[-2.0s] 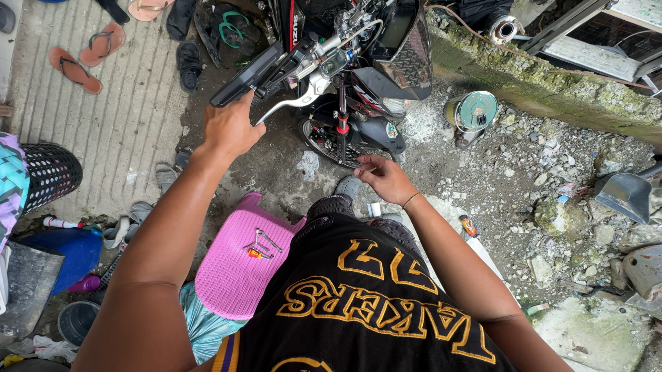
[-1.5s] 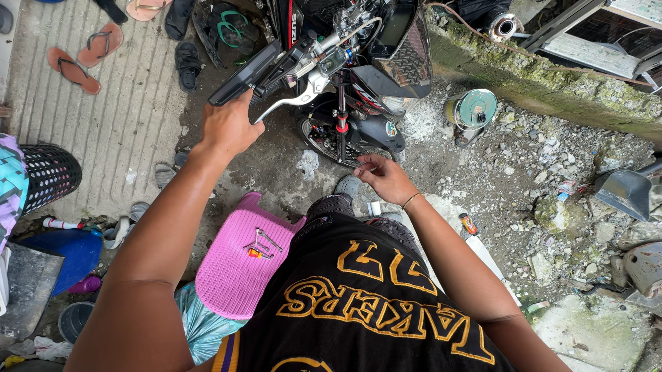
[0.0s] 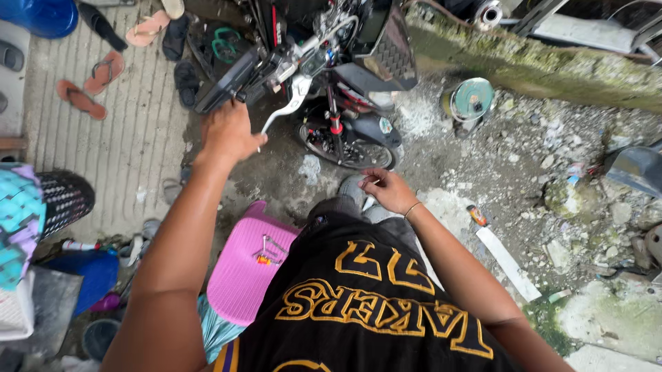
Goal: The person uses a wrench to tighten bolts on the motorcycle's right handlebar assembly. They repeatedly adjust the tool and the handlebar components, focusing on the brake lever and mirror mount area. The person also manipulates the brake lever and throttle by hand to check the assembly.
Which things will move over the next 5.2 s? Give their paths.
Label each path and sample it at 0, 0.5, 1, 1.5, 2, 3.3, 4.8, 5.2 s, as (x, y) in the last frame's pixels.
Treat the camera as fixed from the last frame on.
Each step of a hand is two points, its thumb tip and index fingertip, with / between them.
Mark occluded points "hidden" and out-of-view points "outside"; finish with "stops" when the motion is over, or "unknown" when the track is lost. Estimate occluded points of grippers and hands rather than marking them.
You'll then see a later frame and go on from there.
silver brake lever: (289, 109) (295, 124) (295, 112) (293, 116) stops
left hand: (261, 139)/(236, 103) (262, 97)/(289, 126) (268, 105)/(278, 128) (276, 112)/(277, 133) (269, 105)/(280, 134) stops
right hand: (362, 192)/(364, 181) (342, 178)/(344, 172) (280, 169)/(292, 165) (277, 166)/(290, 165) (283, 164)/(295, 162) (288, 179)/(298, 176) (292, 170)/(302, 168) (294, 173)/(305, 171)

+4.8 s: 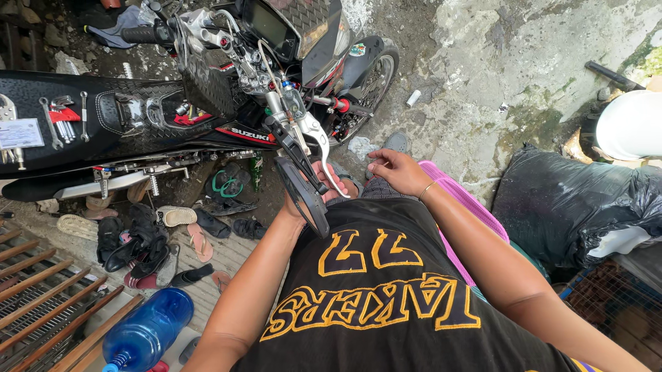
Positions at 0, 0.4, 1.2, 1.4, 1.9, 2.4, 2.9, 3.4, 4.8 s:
left hand: (307, 163)/(331, 169) (304, 165)/(333, 168) (307, 167)/(334, 169) (309, 162)/(334, 169) (311, 168)/(335, 169) (314, 175)/(333, 169) (310, 169)/(334, 170) (314, 177)/(333, 168) (312, 175)/(333, 167)

